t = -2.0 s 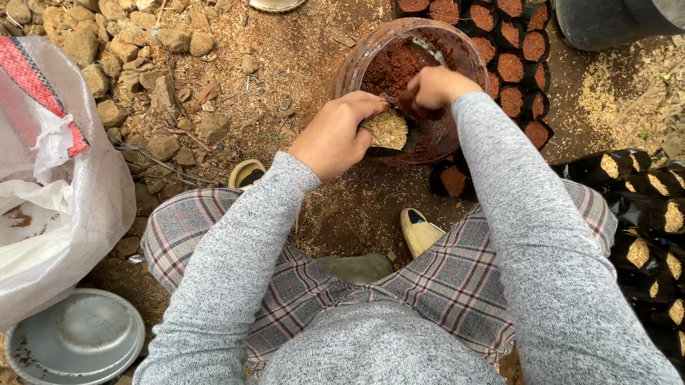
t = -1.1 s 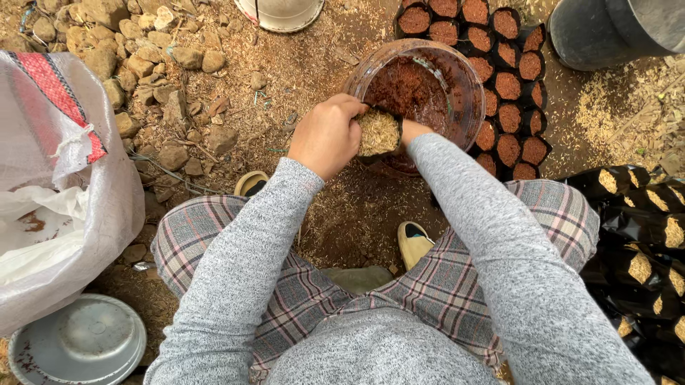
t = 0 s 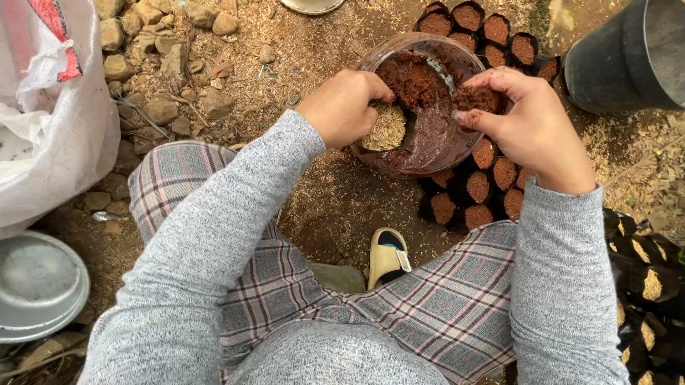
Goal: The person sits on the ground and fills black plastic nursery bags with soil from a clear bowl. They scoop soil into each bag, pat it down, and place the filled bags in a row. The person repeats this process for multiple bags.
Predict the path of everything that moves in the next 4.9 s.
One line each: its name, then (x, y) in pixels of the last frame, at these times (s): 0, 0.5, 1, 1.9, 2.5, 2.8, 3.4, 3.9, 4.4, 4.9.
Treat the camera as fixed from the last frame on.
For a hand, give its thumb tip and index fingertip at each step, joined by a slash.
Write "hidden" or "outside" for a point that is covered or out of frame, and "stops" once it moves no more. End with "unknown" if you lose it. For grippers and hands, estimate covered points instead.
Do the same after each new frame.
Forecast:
black plastic nursery bag: (384, 127) (381, 128) (381, 122) (391, 129) (393, 120) (390, 117) (383, 117) (386, 120) (385, 114) (393, 114)
left hand: (362, 106)/(387, 94) (363, 104)/(383, 95) (365, 106)/(387, 95) (364, 116)/(391, 103) (365, 104)/(396, 90) (365, 103)/(390, 91) (362, 103)/(389, 87) (374, 105)/(383, 90) (376, 117)/(379, 80) (383, 105)/(386, 84)
right hand: (458, 118)/(465, 90) (404, 129)/(403, 93) (395, 128)/(387, 117) (380, 142)/(378, 136) (433, 106)/(439, 79) (407, 121)/(401, 91) (399, 126)/(387, 112) (402, 114)/(412, 91) (394, 112)/(394, 104) (389, 122)/(396, 105)

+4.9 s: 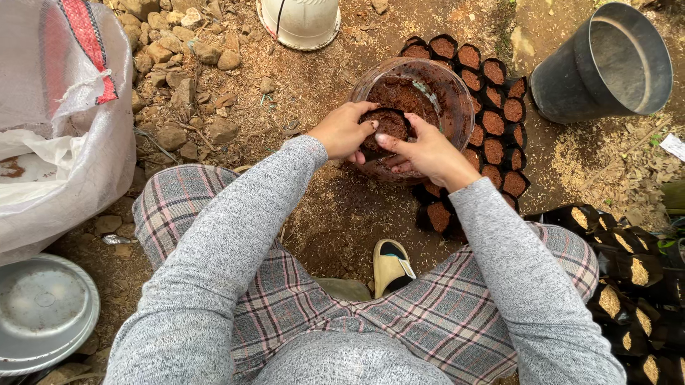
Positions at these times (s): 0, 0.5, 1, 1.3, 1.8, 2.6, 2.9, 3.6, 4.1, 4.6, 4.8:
black plastic nursery bag: (384, 133) (383, 137) (385, 144) (387, 145) (391, 141) (387, 144) (392, 141) (477, 162) (462, 213) (448, 212) (445, 213)
left hand: (375, 125)/(376, 108) (388, 151)/(366, 115) (388, 143)/(372, 118) (385, 127)/(379, 126) (385, 129)/(378, 121) (381, 140)/(371, 114) (387, 147)/(374, 117) (425, 157)/(429, 126) (398, 173)/(404, 147) (384, 174)/(392, 149) (389, 174)/(397, 150)
right hand: (382, 139)/(386, 125) (387, 145)/(389, 119) (389, 136)/(395, 120) (394, 133)/(396, 124) (377, 150)/(392, 125) (400, 147)/(402, 130) (402, 131)/(409, 123) (500, 166)/(499, 151) (474, 217)/(472, 215) (454, 216)/(456, 219) (452, 215)/(451, 223)

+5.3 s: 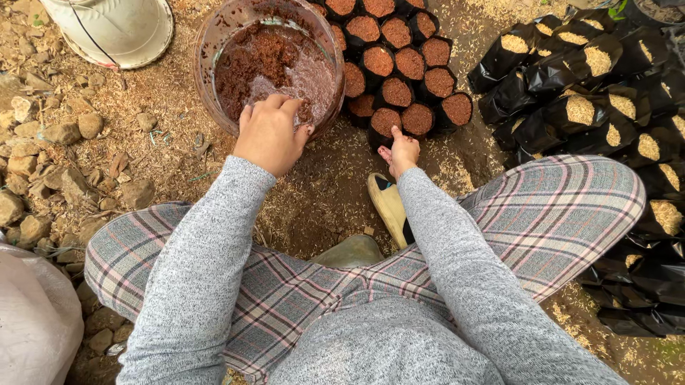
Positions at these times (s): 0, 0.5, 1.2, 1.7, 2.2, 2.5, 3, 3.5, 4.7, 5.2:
black plastic nursery bag: (505, 53) (505, 53) (506, 47) (508, 32) (302, 74) (236, 120) (249, 121) (260, 117) (256, 126) (246, 118)
left hand: (304, 130)/(297, 101) (308, 132)/(300, 104) (306, 125)/(296, 101) (283, 125)/(273, 101) (230, 74)/(221, 68) (216, 95)/(214, 90) (225, 112)/(235, 101) (233, 114)/(252, 87) (236, 127)/(247, 101) (224, 119)/(234, 94)
right hand: (393, 119)/(401, 131) (390, 121)/(397, 129) (477, 66)/(485, 49) (513, 40)/(515, 29) (363, 65)/(342, 61) (293, 119)/(273, 116) (299, 92)/(282, 95) (295, 69)/(294, 63) (274, 83)/(256, 55) (291, 101)/(290, 98)

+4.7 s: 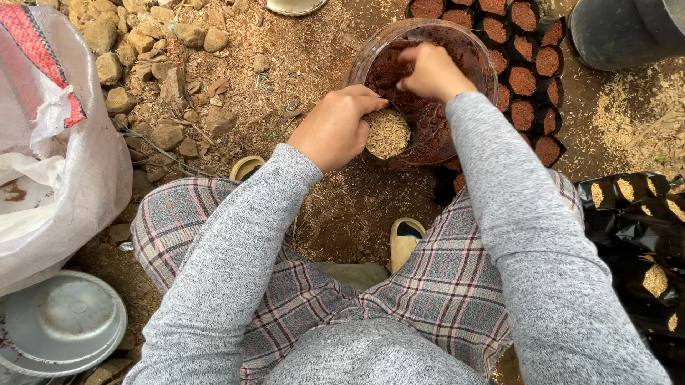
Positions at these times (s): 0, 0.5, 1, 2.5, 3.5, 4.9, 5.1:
black plastic nursery bag: (386, 134) (380, 122) (404, 132) stops
left hand: (357, 120)/(380, 102) (351, 106)/(372, 90) (374, 133)/(386, 113) (381, 114)/(397, 96) (377, 123)/(391, 100) (375, 120)/(395, 105) (375, 115)/(395, 98)
right hand: (396, 94)/(395, 61) (398, 116)/(397, 112) (412, 108)/(415, 106) (427, 114)/(427, 79) (417, 120)/(408, 106) (433, 96)/(433, 84) (428, 116)/(427, 88)

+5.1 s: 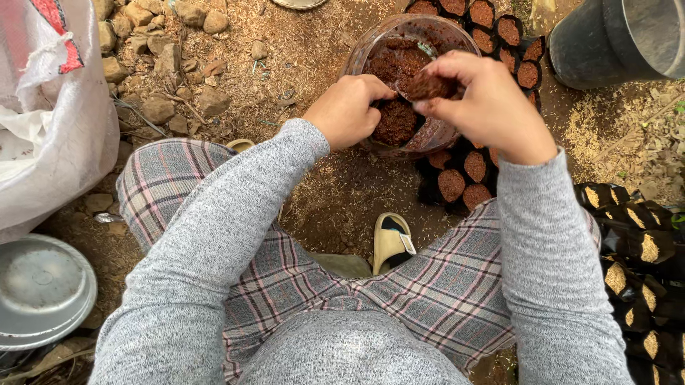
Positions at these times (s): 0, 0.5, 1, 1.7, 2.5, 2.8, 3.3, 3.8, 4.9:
black plastic nursery bag: (394, 122) (389, 122) (388, 118) (360, 110) (383, 120) (391, 119) (391, 120) (389, 113) (395, 125)
left hand: (371, 108)/(390, 93) (370, 108)/(389, 90) (370, 111)/(390, 90) (347, 97)/(352, 81) (378, 106)/(374, 85) (385, 101)/(380, 91) (390, 106)/(380, 93) (372, 110)/(368, 89) (388, 113)/(379, 94)
right hand: (421, 109)/(422, 83) (407, 130)/(405, 111) (400, 138)/(389, 127) (369, 99)/(386, 79) (398, 106)/(401, 107) (391, 119)/(399, 107) (394, 120)/(397, 103) (383, 136)/(403, 100) (404, 110)/(410, 110)

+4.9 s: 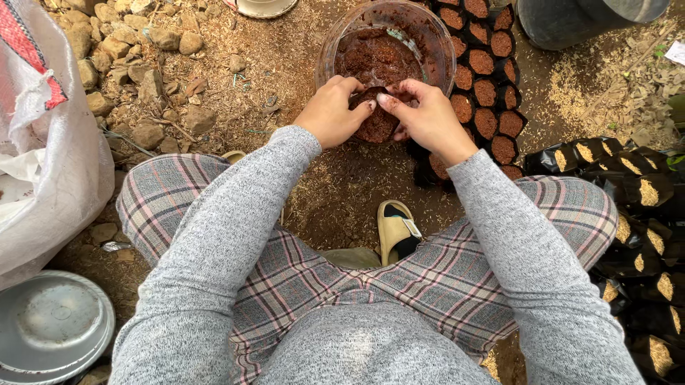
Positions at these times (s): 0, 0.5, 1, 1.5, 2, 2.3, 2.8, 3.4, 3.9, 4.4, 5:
black plastic nursery bag: (376, 117) (381, 117) (380, 114) (381, 114) (381, 119) (379, 112) (376, 112) (506, 106) (522, 164) (503, 120) (487, 87)
left hand: (367, 106)/(355, 90) (365, 109)/(355, 95) (365, 102)/(364, 79) (370, 99)/(363, 92) (377, 96)/(363, 93) (373, 88)/(359, 89) (377, 106)/(369, 89) (422, 99)/(416, 60) (407, 113)/(407, 88) (362, 123)/(366, 103) (342, 129)/(348, 106)
right hand: (381, 100)/(387, 99) (384, 103)/(385, 96) (393, 107)/(393, 97) (394, 88)/(403, 92) (398, 103)/(399, 111) (393, 97)/(398, 103) (387, 115)/(390, 104) (541, 112)/(537, 98) (540, 168)/(536, 166) (518, 123)/(521, 122) (502, 91)/(504, 96)

